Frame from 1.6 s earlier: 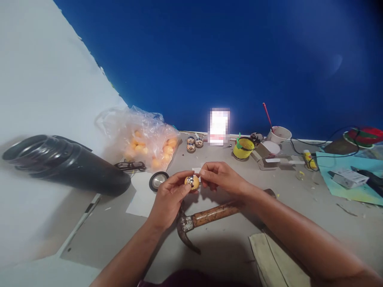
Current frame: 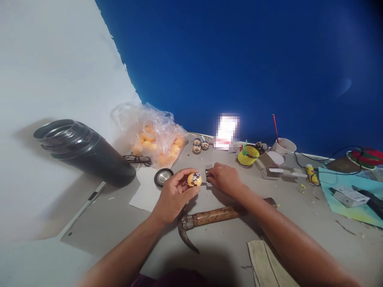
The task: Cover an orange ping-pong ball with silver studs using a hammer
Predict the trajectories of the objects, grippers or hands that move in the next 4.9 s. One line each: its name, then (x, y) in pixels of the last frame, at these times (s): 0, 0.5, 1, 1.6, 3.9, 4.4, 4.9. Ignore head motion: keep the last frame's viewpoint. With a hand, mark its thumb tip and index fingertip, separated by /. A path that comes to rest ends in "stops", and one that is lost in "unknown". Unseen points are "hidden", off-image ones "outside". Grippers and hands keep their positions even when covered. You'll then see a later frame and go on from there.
orange ping-pong ball with silver studs: (194, 180) (191, 178) (178, 170) (188, 179) (191, 188) stops
claw hammer with wooden handle: (216, 215) (216, 216) (222, 200) (235, 172) hidden (238, 171) (233, 176)
left hand: (200, 189)/(197, 173) (198, 186)/(195, 171) (187, 177)/(184, 164) (198, 185)/(195, 172) (195, 194)/(197, 191) (199, 196)/(200, 184) (200, 194)/(201, 179)
right hand: (210, 177)/(211, 178) (202, 219)/(206, 207) unknown

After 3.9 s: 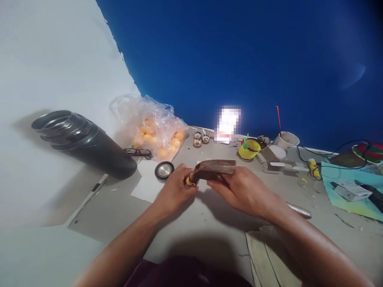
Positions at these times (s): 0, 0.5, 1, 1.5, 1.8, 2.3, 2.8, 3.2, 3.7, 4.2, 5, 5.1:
orange ping-pong ball with silver studs: (191, 180) (191, 178) (192, 178) (178, 165) (180, 167) (194, 177) (196, 177) (195, 176) (194, 174) (190, 171) (199, 159) (199, 159)
claw hammer with wooden handle: hidden (237, 163) (233, 169) (225, 194) (223, 201) (220, 201) stops
left hand: (194, 186)/(197, 183) (199, 188)/(200, 177) (199, 186)/(200, 172) (182, 165)/(185, 158) (184, 165)/(187, 162) (203, 176)/(203, 172) (205, 179)/(205, 174) (203, 177)/(204, 173) (202, 174)/(200, 171) (197, 169)/(197, 166) (206, 165)/(203, 151) (206, 164)/(203, 152)

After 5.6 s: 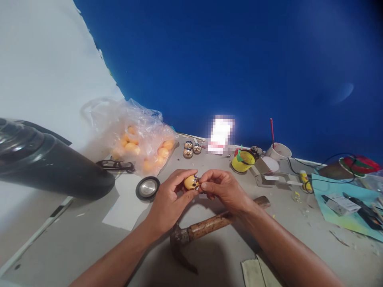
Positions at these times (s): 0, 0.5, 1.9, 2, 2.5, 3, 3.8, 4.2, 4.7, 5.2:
orange ping-pong ball with silver studs: (191, 183) (192, 184) (194, 189) (194, 192) (193, 185) (192, 190) (192, 190) (196, 193) (195, 194) (197, 189)
left hand: (197, 189)/(198, 174) (194, 189)/(198, 174) (202, 197)/(198, 181) (204, 199)/(198, 182) (199, 192)/(195, 174) (198, 194)/(199, 180) (200, 199)/(194, 180) (202, 200)/(203, 181) (191, 191)/(200, 180) (198, 195)/(200, 180)
right hand: (200, 185)/(201, 185) (199, 185)/(200, 187) (201, 191)/(206, 189) (201, 192)/(206, 188) (201, 196)/(198, 177) (195, 199)/(193, 188) (201, 196)/(195, 185) (197, 197)/(200, 189) (198, 195)/(200, 188) (204, 189)/(200, 184)

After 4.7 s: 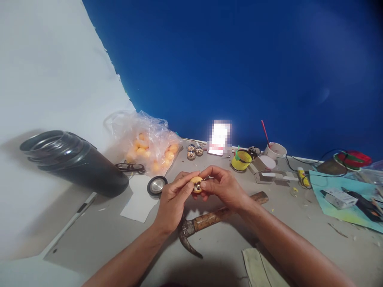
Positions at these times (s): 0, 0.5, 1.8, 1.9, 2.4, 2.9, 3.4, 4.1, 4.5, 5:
orange ping-pong ball with silver studs: (197, 185) (198, 181) (197, 183) (195, 183) (196, 184) (197, 180) (201, 186) (204, 189) (201, 186) (202, 190)
left hand: (194, 182)/(201, 174) (199, 185)/(201, 174) (201, 187)/(196, 175) (199, 185)/(195, 176) (199, 184)/(195, 178) (201, 185)/(200, 172) (205, 186)/(205, 177) (203, 190)/(208, 180) (203, 190)/(206, 180) (205, 193)/(206, 181)
right hand: (199, 184)/(201, 181) (204, 179)/(201, 178) (196, 189)/(194, 180) (195, 191)/(193, 181) (195, 191)/(195, 182) (206, 176)/(206, 177) (225, 120)/(227, 127) (224, 181)/(229, 191) (212, 197)/(213, 198) (206, 231)/(203, 216)

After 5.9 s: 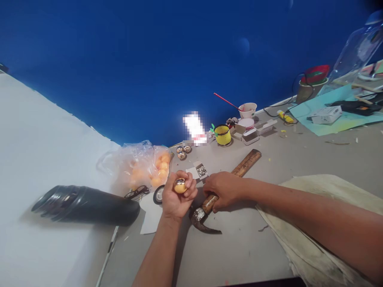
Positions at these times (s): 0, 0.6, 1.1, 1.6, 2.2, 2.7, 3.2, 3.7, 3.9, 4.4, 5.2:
orange ping-pong ball with silver studs: (180, 186) (184, 190) (183, 189) (188, 174) (185, 173) (183, 173) (181, 172) (180, 173) (183, 171) (174, 173) (169, 176)
left hand: (176, 173)/(185, 180) (189, 173)/(184, 185) (187, 172)/(184, 185) (185, 171)/(187, 163) (184, 171)/(185, 164) (185, 172)/(184, 165) (176, 170)/(181, 164) (185, 177)/(181, 165) (186, 174)/(182, 164) (181, 175)/(173, 167) (168, 175)/(174, 170)
right hand: (215, 211)/(209, 198) (215, 211)/(210, 198) (215, 211)/(209, 198) (214, 211)/(209, 199) (197, 170)/(199, 167) (200, 171)/(200, 171) (200, 172)/(202, 172) (201, 173)/(203, 175) (199, 174)/(204, 174) (202, 176)/(206, 178) (204, 173)/(207, 175)

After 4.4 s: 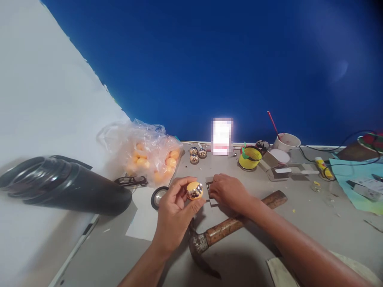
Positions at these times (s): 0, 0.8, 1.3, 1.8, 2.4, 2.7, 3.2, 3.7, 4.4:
left hand: (204, 199)/(195, 182) (187, 192)/(197, 188) (191, 193)/(202, 182) (197, 204)/(201, 181) (202, 205)/(201, 187) (198, 202)/(201, 185) (190, 198)/(197, 183) (197, 198)/(192, 185) (201, 201)/(194, 189)
right hand: (211, 192)/(214, 195) (215, 191)/(217, 193) (214, 189)/(217, 194) (213, 192)/(217, 195) (213, 187)/(216, 191) (214, 186)/(214, 190) (209, 184)/(213, 188) (207, 184)/(209, 189) (202, 197)/(204, 196)

